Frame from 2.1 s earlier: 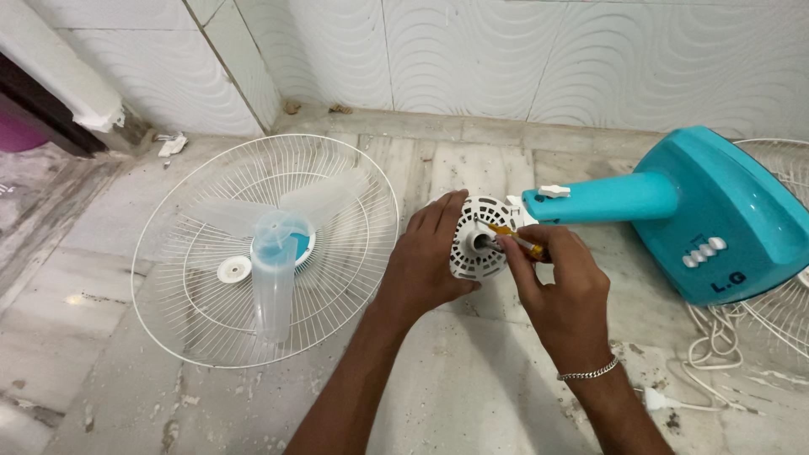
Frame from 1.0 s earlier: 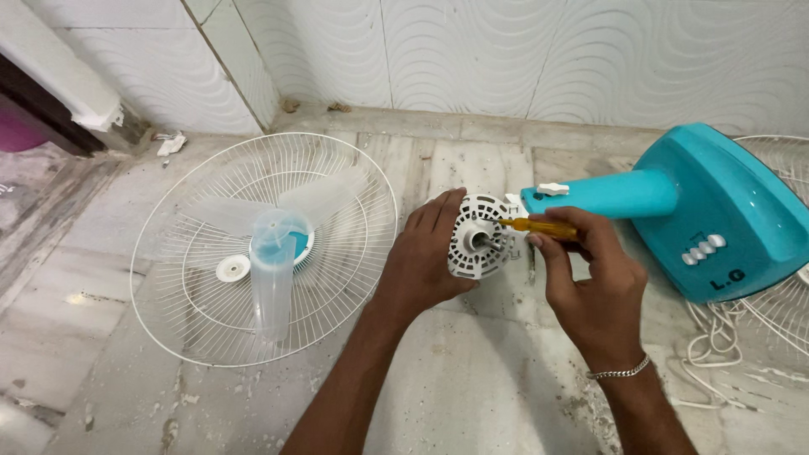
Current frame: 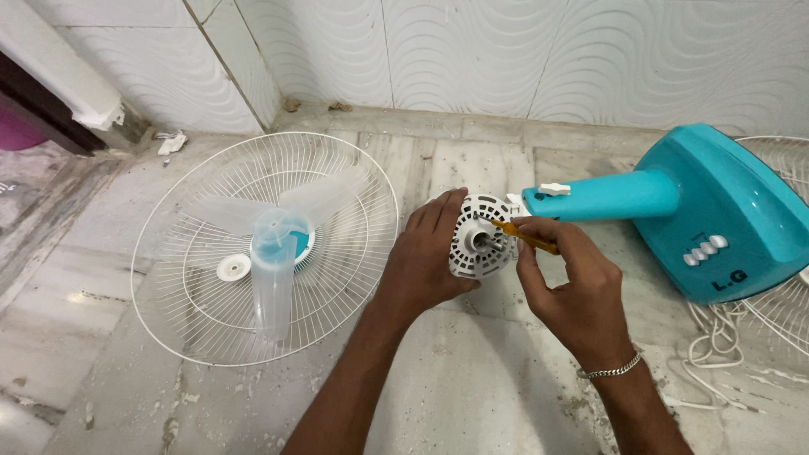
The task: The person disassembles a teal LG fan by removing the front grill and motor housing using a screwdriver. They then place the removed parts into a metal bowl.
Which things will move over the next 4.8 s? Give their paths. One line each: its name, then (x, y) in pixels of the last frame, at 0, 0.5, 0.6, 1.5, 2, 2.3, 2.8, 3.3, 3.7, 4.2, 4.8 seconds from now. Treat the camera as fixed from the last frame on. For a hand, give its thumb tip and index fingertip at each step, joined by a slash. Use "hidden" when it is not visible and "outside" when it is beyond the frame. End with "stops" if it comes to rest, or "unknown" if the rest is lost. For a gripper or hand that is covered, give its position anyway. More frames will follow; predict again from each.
right hand: (520, 246)/(525, 225) (518, 249)/(521, 226) (514, 248)/(518, 224) (520, 245)/(521, 225) (538, 248)/(521, 238) (541, 254)/(522, 247) (537, 238)/(551, 217) (525, 241)/(541, 222) (526, 244)/(540, 223) (520, 253)/(533, 229) (545, 246)/(529, 219)

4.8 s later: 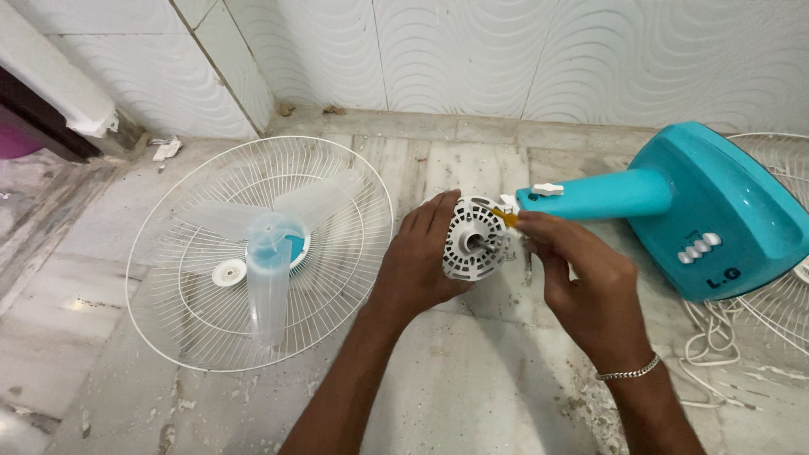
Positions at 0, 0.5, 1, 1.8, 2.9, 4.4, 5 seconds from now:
yellow-handled screwdriver: (511, 219) (516, 231) (514, 231) (512, 232) (516, 231) (501, 235) (520, 231)
right hand: (540, 246)/(523, 219) (519, 242)/(533, 220) (517, 246)/(530, 223) (529, 245)/(529, 222) (519, 244)/(534, 222) (542, 264)/(505, 239) (527, 236)/(538, 221)

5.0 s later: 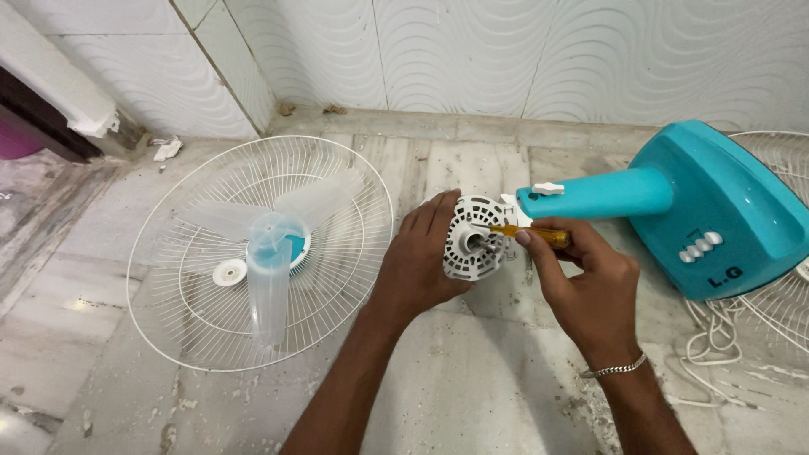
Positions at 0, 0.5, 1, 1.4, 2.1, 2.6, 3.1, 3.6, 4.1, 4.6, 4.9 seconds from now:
yellow-handled screwdriver: (518, 231) (517, 229) (504, 231) (499, 238) (549, 269) (535, 333) (518, 343) stops
right hand: (526, 236)/(536, 221) (522, 237)/(533, 221) (531, 250)/(516, 229) (537, 260)/(505, 248) (554, 270)/(566, 269) (535, 342)/(544, 327) (538, 270)/(554, 278) (490, 211)/(496, 208) (471, 218)/(479, 209) (468, 218)/(475, 218) (468, 218)/(476, 217)

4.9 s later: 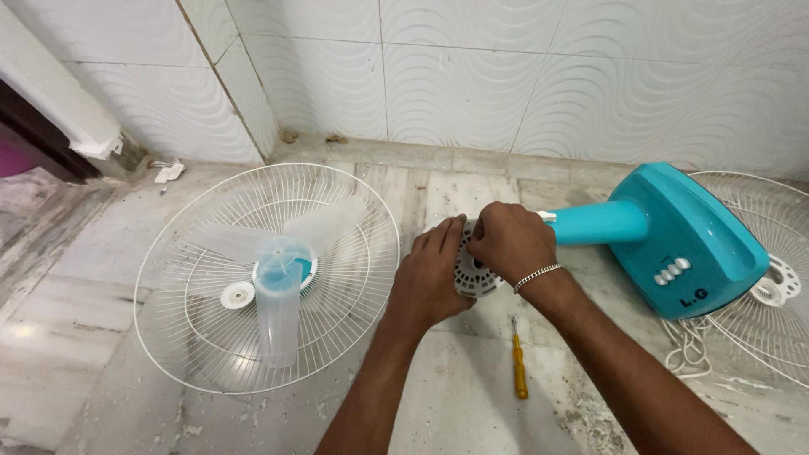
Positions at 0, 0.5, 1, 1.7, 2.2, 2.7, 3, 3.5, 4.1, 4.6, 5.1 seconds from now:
teal LG fan body with white motor housing: (623, 227) (625, 229) (628, 226) (633, 228) (644, 227) stops
small metal screw: hidden hidden (537, 233) (724, 303) outside hidden hidden hidden outside hidden hidden
left hand: (472, 299)/(460, 217) (472, 301)/(458, 218) (477, 295)/(461, 215) (486, 305)/(453, 209) (494, 300)/(464, 210) stops
right hand: (476, 242)/(483, 242) (484, 246)/(492, 236) (548, 233)/(545, 228) (752, 308)/(731, 305) outside (770, 412)/(769, 412) (799, 422)/(802, 425) outside outside outside outside

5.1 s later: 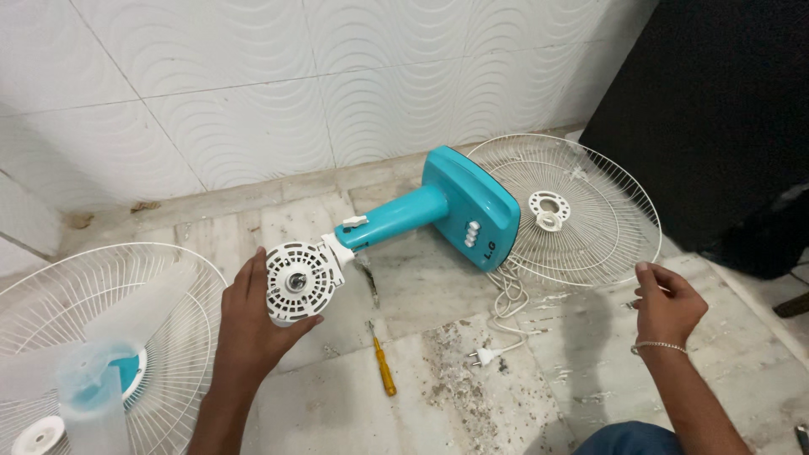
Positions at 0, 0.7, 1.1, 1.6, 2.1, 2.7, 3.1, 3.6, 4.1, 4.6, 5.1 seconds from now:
yellow-handled screwdriver: (380, 360) (380, 360) (380, 360) (388, 350) (394, 271) (373, 280) (350, 296) (333, 306) (331, 310) (321, 311) (304, 302)
teal LG fan body with white motor housing: (423, 211) (416, 213) (413, 216) (410, 217) (409, 219) (407, 220) (402, 222) stops
left hand: (321, 323)/(258, 249) (316, 318)/(250, 253) (311, 320)/(250, 257) (312, 320)/(252, 258) (321, 337)/(255, 258) (313, 328)/(251, 258) (313, 339)/(256, 261) (314, 342)/(260, 266) stops
right hand: (640, 265)/(645, 266) (469, 290)/(469, 286) (392, 360)/(396, 334) (389, 367)/(388, 337) (393, 286)/(393, 263) (374, 271)/(376, 266) (337, 307)/(338, 285) (324, 325)/(324, 299) (321, 329)/(321, 303) (305, 329)/(312, 306) (304, 316)/(288, 305)

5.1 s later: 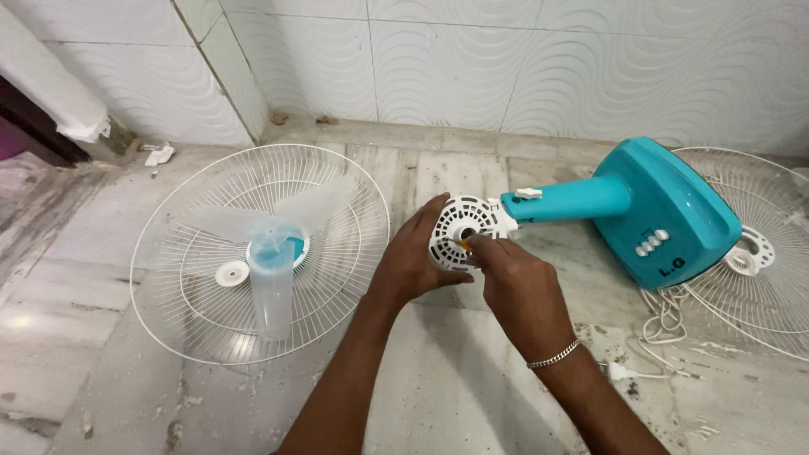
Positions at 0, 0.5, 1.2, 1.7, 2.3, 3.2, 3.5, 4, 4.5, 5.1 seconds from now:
yellow-handled screwdriver: (468, 246) (467, 243) (465, 239) (478, 250) (465, 242) (488, 256) (496, 264) (479, 252) stops
right hand: (483, 258)/(473, 243) (488, 258)/(463, 244) (475, 265)/(466, 240) (470, 258)/(488, 240) (463, 250)/(478, 251) (479, 263)/(492, 239) (492, 267)/(501, 258) (480, 261)/(488, 246) stops

